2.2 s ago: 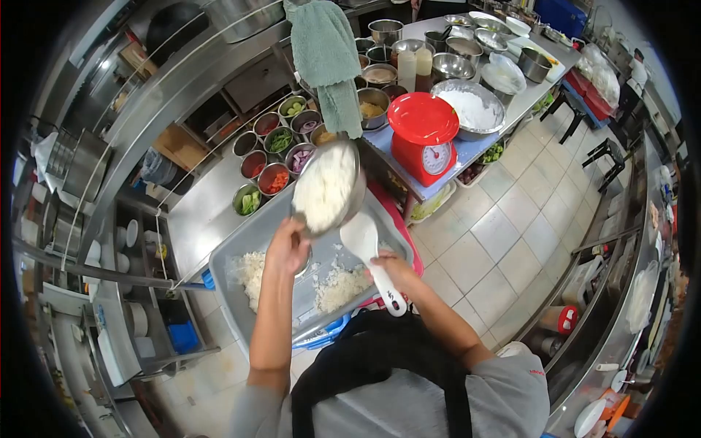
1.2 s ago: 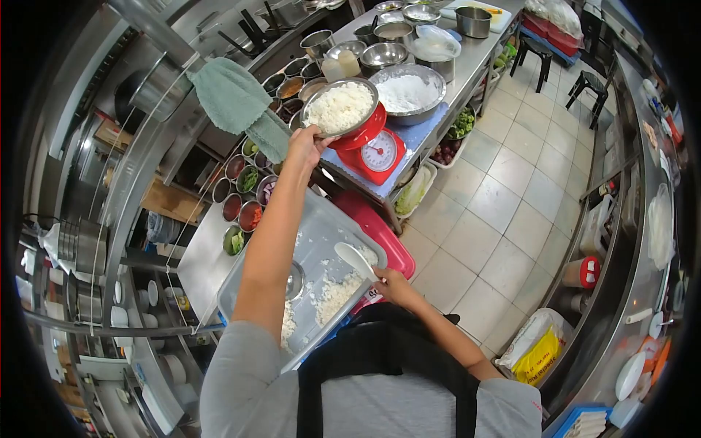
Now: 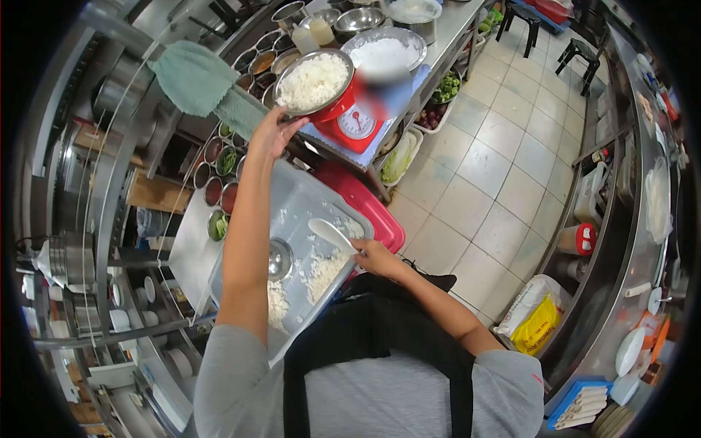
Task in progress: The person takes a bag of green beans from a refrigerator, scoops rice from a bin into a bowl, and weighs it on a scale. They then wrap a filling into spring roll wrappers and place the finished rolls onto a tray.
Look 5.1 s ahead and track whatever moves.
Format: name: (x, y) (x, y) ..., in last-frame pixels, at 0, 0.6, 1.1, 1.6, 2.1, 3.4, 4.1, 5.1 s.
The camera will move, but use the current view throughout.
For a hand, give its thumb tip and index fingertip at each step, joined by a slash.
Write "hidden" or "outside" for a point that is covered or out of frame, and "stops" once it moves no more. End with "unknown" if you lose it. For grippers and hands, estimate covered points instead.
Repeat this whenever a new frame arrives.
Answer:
steel bowl of rice: (314, 83) (242, 143) (254, 302) (271, 300) (270, 298) (242, 207) (320, 76) (320, 76)
white rice paddle: (336, 239) (311, 223) (317, 238) (317, 245) (322, 251) (334, 228) (375, 238) (349, 243)
left hand: (285, 106)/(292, 107) (222, 173)/(224, 167) (256, 322)/(256, 317) (271, 317)/(272, 315) (271, 314)/(272, 313) (236, 239)/(237, 233) (302, 98)/(307, 91) (295, 259)/(295, 260)
right hand: (354, 258)/(348, 242) (315, 223)/(313, 220) (319, 238)/(318, 239) (321, 246)/(319, 248) (323, 248)/(322, 250) (337, 237)/(332, 222) (385, 258)/(380, 242) (367, 260)/(360, 247)

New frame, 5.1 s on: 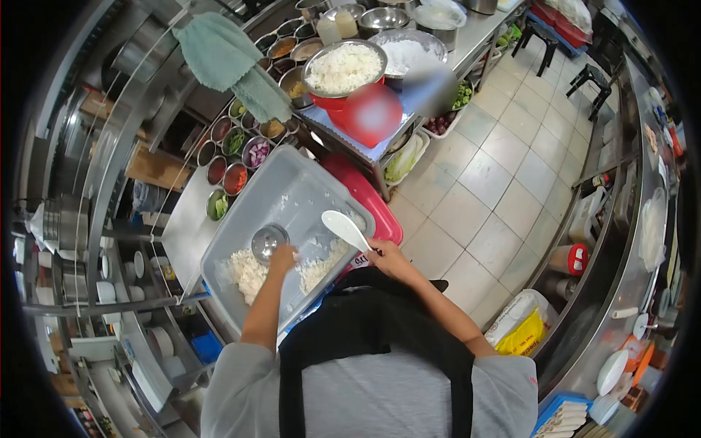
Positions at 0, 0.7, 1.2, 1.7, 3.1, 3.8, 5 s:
white rice paddle: (352, 234) (295, 258) (290, 251) (282, 294) (318, 234) (317, 234) (310, 194)
left hand: (293, 246)/(293, 247) (270, 305)/(267, 303) (262, 315)/(260, 313) (236, 337)/(225, 337) (237, 333)/(227, 332) stops
right hand: (367, 253)/(361, 239) (294, 264)/(294, 261) (286, 260)/(285, 260) (275, 297)/(273, 300) (314, 245)/(311, 244) (311, 260)/(310, 257) (301, 202)/(303, 198)

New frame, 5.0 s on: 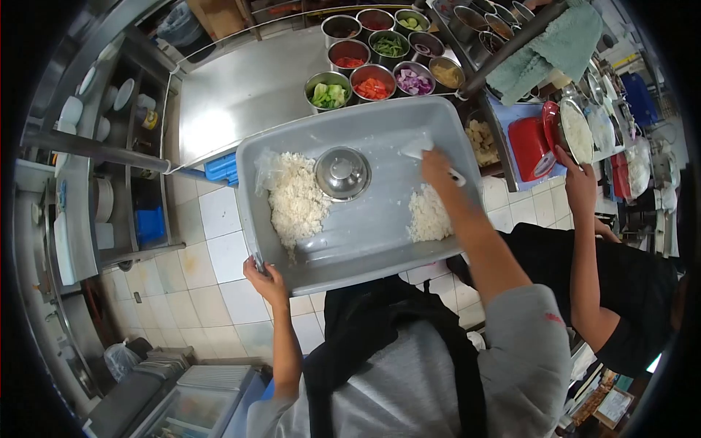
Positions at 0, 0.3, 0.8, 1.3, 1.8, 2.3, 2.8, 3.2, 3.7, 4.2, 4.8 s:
white rice paddle: (433, 161) (437, 173) (438, 187) (438, 187) hidden hidden hidden hidden hidden hidden hidden
left hand: (266, 265)/(252, 257) (277, 260)/(270, 256) (360, 210)/(361, 192) (433, 252)/(432, 229) (482, 304)/(474, 300) (580, 381)/(572, 389) (534, 352)/(534, 347) (581, 382)/(582, 377) (587, 386)/(591, 385) (591, 383)/(591, 379) (549, 332)/(547, 330)
right hand: (424, 162)/(423, 158) (439, 189)/(441, 173) (384, 220)/(386, 208) (485, 285)/(468, 261) (487, 404)/(486, 398) outside unknown

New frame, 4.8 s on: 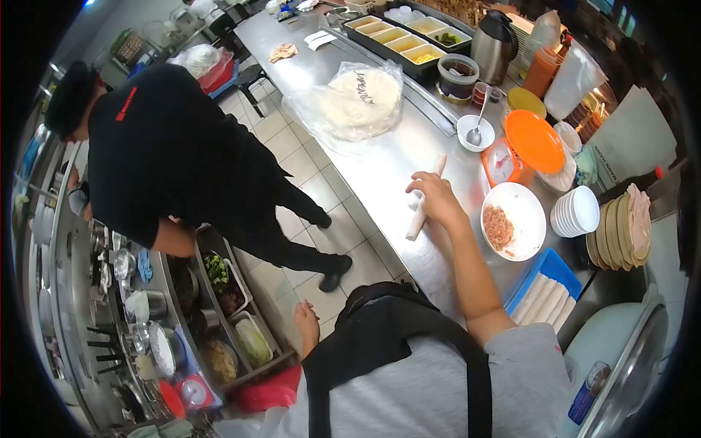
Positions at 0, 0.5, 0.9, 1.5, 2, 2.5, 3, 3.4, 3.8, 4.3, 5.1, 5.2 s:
long spring roll: (426, 197) (422, 193) (423, 155) (390, 125) (411, 119) (422, 117) (408, 122) (418, 125) (422, 171) (395, 335) (398, 225) (374, 186)
left hand: (314, 302)/(315, 301) (321, 238)/(319, 224) (317, 173)/(320, 142) (382, 130)/(386, 125) (402, 118)/(404, 116) (403, 117)/(403, 111) (394, 119)/(392, 119) (407, 127)/(405, 122) (407, 186)/(415, 184) (371, 339)/(384, 342) (377, 227)/(384, 214) (366, 193)/(366, 180)
right hand: (421, 199)/(411, 194) (425, 201)/(414, 197) (402, 148)/(411, 138) (453, 155)/(463, 146) (461, 119)/(467, 119) (403, 91)/(410, 89) (451, 133)/(466, 133) (441, 108)/(441, 106) (427, 169)/(437, 175) (376, 367)/(371, 371) (373, 205)/(380, 208) (349, 172)/(358, 176)

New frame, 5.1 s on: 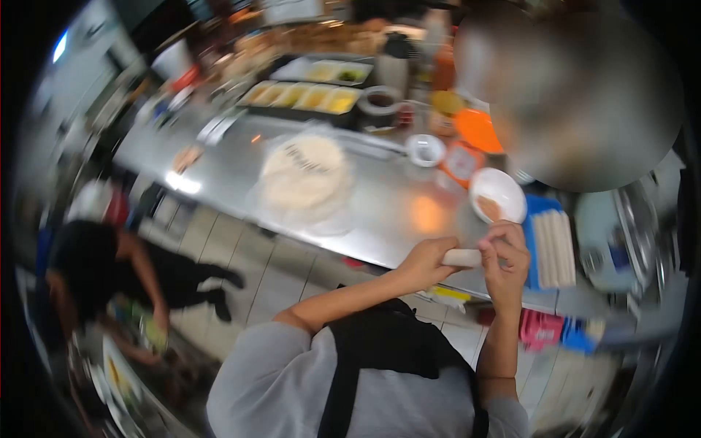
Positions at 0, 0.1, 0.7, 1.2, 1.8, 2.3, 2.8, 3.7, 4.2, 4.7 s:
long spring roll: (458, 257) (412, 245) (356, 180) (316, 147) (356, 138) (410, 178) (438, 195) (433, 196) (436, 211) (447, 220)
left hand: (459, 269)/(454, 256) (429, 250)/(424, 240) (371, 201)/(378, 194) (342, 147)/(335, 136) (369, 150)/(372, 138) (424, 197)/(428, 183) (449, 204)/(446, 195) (447, 202)/(440, 195) (450, 236)/(445, 223) (471, 200)/(466, 186)
right hand: (475, 252)/(481, 250) (441, 240)/(452, 239) (352, 175)/(355, 166) (327, 128)/(333, 128) (360, 148)/(363, 135) (417, 182)/(421, 170) (444, 202)/(452, 190) (439, 207)/(441, 192) (443, 216)/(442, 201) (460, 230)/(455, 210)

